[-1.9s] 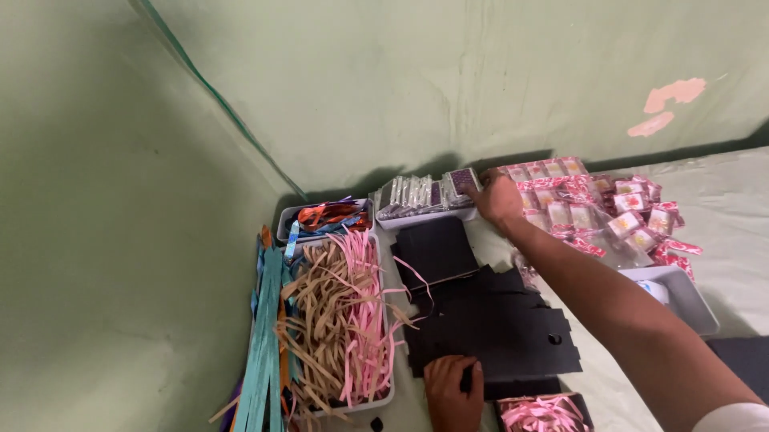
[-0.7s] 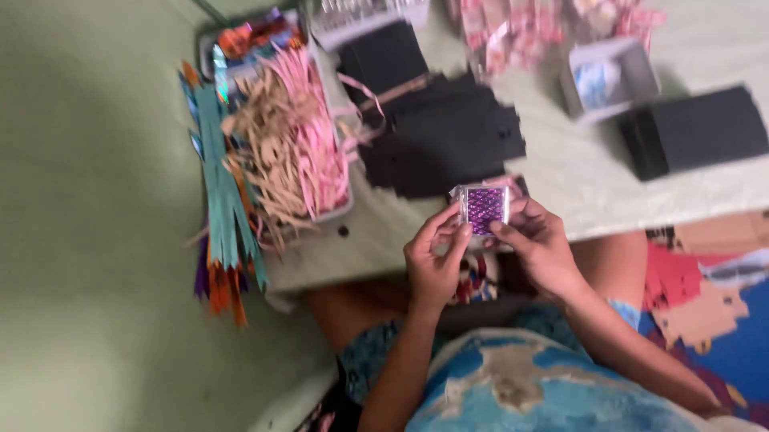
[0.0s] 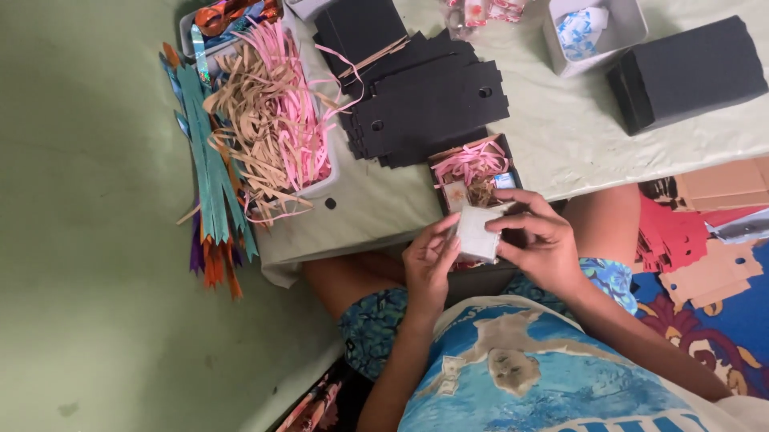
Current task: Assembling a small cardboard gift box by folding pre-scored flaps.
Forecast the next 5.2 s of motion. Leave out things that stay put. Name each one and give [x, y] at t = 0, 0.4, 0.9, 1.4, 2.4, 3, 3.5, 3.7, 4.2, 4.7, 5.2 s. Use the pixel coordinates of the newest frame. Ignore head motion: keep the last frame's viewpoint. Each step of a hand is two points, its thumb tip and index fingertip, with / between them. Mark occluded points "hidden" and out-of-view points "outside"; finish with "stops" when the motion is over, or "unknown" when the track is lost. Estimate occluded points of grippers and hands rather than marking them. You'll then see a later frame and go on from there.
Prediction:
purple beaded packet: [478, 233] [478, 226] [488, 168] [477, 161] [474, 170] stops
small blue and white packet: [505, 182] [505, 182] hidden hidden [503, 187] [503, 183] [505, 177] [498, 164] [492, 156] stops
left hand: [459, 235]/[456, 214] [466, 232]/[460, 232] [469, 194]/[455, 169] [469, 187]/[452, 173] [462, 199]/[452, 179] [468, 200]/[469, 186] [474, 191]/[472, 180] [479, 188]/[475, 174] [476, 187]/[472, 171] [480, 188]/[467, 163] [463, 190]/[432, 152]
right hand: [483, 244]/[487, 227] [485, 230]/[480, 220] [500, 183]/[513, 142] [488, 171]/[493, 151] [505, 195]/[503, 179] [508, 190]/[508, 177] [510, 171]/[506, 166] [504, 157]/[502, 150] [490, 146]/[493, 137] [499, 166]/[497, 152] [495, 177]/[515, 137]

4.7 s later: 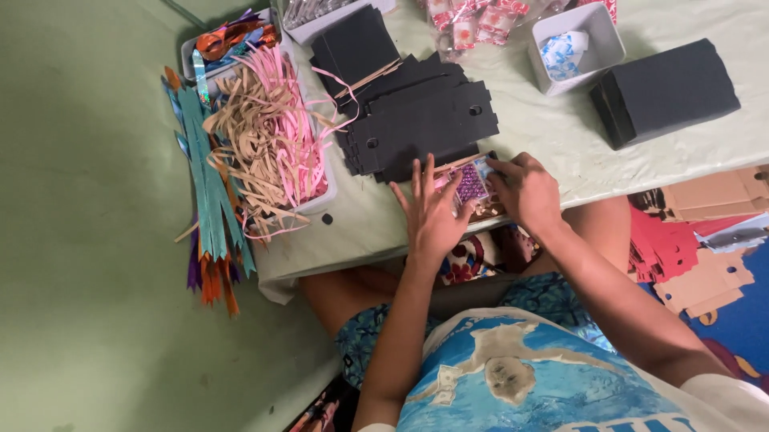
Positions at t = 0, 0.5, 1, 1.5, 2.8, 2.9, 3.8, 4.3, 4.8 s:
black cardboard sleeve: [356, 47] [356, 47] [356, 47] [356, 47] [356, 47] [356, 47] [356, 47] [359, 48] [387, 41]
left hand: [474, 201]/[460, 177] [457, 203]/[426, 167] [479, 228]/[425, 176] [485, 233]/[418, 176] [445, 246]/[423, 207] [444, 246]/[422, 207] [418, 166]/[391, 142] stops
right hand: [492, 180]/[489, 166] [488, 190]/[506, 152] [470, 215]/[482, 172] [476, 230]/[510, 162] [481, 212]/[500, 169] [480, 213]/[499, 170] [415, 123]/[434, 89] [374, 64]/[415, 39] [403, 55]/[420, 44]

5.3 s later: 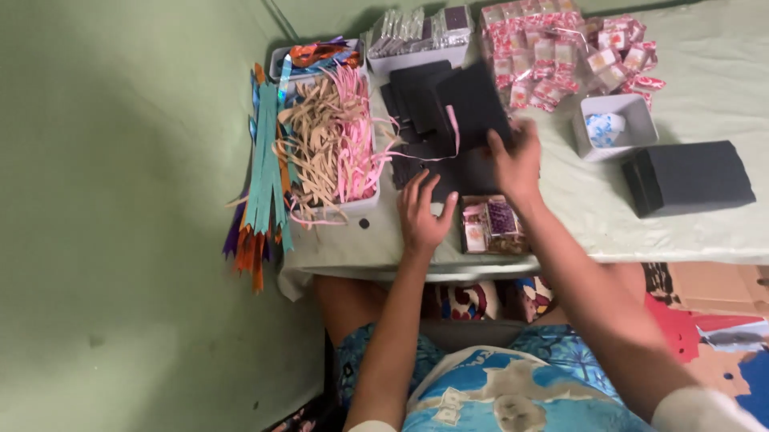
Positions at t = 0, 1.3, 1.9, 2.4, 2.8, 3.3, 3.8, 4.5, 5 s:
black cardboard sleeve: [473, 106] [486, 239] [482, 250] [490, 250] [492, 244] [487, 253] [479, 277] [470, 257] [464, 258]
left hand: [456, 195]/[439, 177] [453, 269]/[430, 232] [480, 274]/[447, 244] [469, 272]/[461, 252] [460, 271]/[432, 238] [484, 279]/[452, 258] [423, 265]/[440, 236] [433, 271]/[423, 238] [435, 265]/[411, 240]
right hand: [488, 133]/[504, 130] [498, 274]/[534, 233] [495, 286]/[536, 236] [504, 268]/[518, 252] [528, 264]/[513, 271] [502, 273]/[524, 231] [497, 296]/[502, 267] [490, 333]/[521, 231] [488, 278]/[498, 236]

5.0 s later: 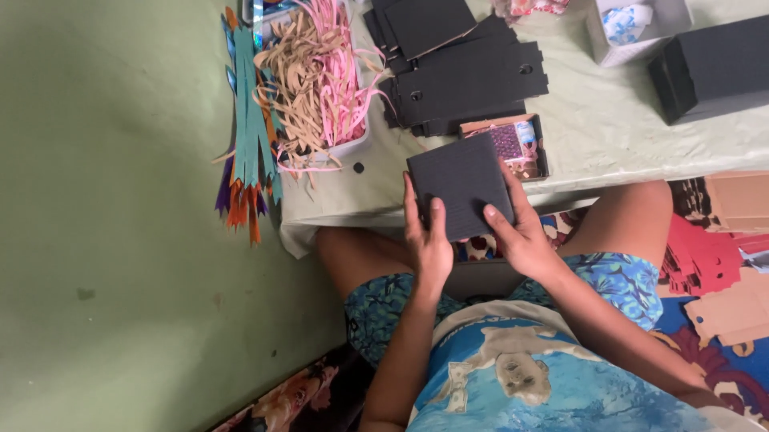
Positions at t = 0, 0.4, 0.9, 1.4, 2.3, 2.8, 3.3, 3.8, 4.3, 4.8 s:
purple beaded packet: [507, 143] [507, 143] [507, 143] [534, 143] [540, 146] [538, 147] [541, 146] [535, 154] [527, 148] [521, 141]
black cardboard gift tray with filling: [512, 148] [512, 148] [504, 138] [524, 145] [531, 153] [529, 152] [537, 152] [534, 158] [528, 148] [512, 139]
black cardboard sleeve: [460, 187] [434, 169] [418, 162] [443, 144] [444, 150] [444, 150] [444, 150] [444, 149] [434, 148] [431, 154]
small black cardboard disc: [358, 168] [358, 168] [358, 168] [358, 168] [359, 166] [395, 165] hidden hidden hidden hidden
small blue and white packet: [525, 133] [525, 133] [525, 133] [558, 139] [565, 140] [563, 139] [564, 141] [556, 146] [549, 138] [542, 132]
left hand: [431, 199]/[404, 176] [418, 185]/[382, 170] [392, 165]/[364, 167] [434, 153]/[402, 139] [365, 165]/[355, 167] [389, 169]/[398, 167] [401, 167]/[392, 156] [421, 157]/[407, 142] [413, 150]/[397, 146] [399, 149]/[398, 158]
right hand: [488, 206]/[498, 160] [486, 227]/[535, 123] [514, 196]/[532, 113] [544, 193]/[568, 118] [551, 194]/[577, 119] [549, 194]/[574, 118] [550, 196]/[577, 119] [551, 205]/[565, 125] [542, 199]/[554, 112] [538, 191]/[548, 108]

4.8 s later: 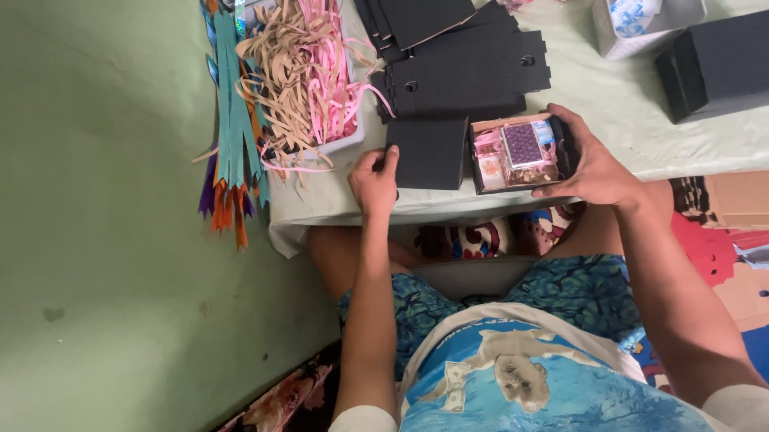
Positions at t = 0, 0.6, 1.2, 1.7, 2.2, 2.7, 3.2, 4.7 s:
black cardboard sleeve: [427, 154] [426, 158] [427, 158] [426, 158] [431, 166] [436, 161] [435, 165] [439, 171]
left hand: [392, 148]/[391, 157] [393, 148]/[392, 162] [394, 146]/[390, 156] [393, 148]/[390, 157] [444, 201]/[393, 127] [448, 210]/[436, 119] [448, 216]/[444, 129] [449, 213]/[448, 135]
right hand: [538, 193]/[549, 106] [540, 196]/[543, 110] [540, 203]/[539, 114] [536, 203]/[538, 115] [537, 204]/[539, 116] [536, 207]/[538, 119] [539, 208]/[539, 120] [526, 199]/[539, 114]

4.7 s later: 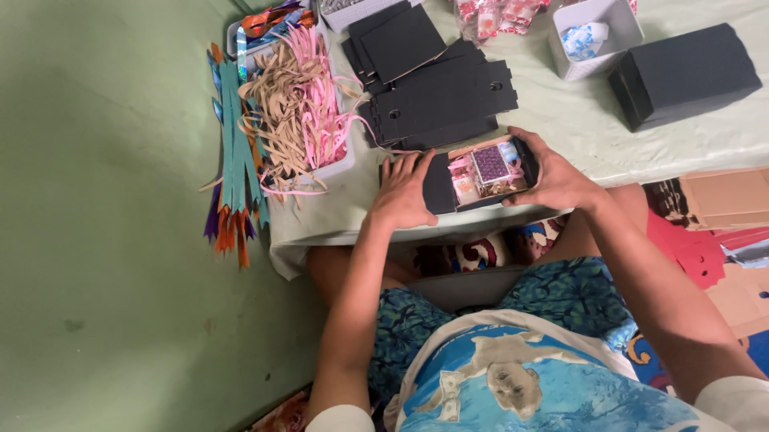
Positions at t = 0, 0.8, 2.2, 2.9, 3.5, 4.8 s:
purple beaded packet: [490, 164] [492, 157] [499, 147] [493, 158] [490, 164] [463, 158]
black cardboard gift tray with filling: [487, 173] [488, 164] [495, 155] [489, 165] [488, 172] [473, 164]
small blue and white packet: [508, 152] [512, 149] [521, 140] [513, 148] [510, 152] [479, 146]
left hand: [435, 224]/[430, 153] [459, 205]/[429, 146] [444, 212]/[408, 141] [444, 216]/[416, 148] [447, 221]/[417, 151] [393, 169]/[360, 140]
right hand: [503, 205]/[508, 129] [494, 201]/[511, 129] [491, 196]/[525, 122] [498, 203]/[514, 128] [510, 209]/[503, 136] [524, 135]/[526, 115]

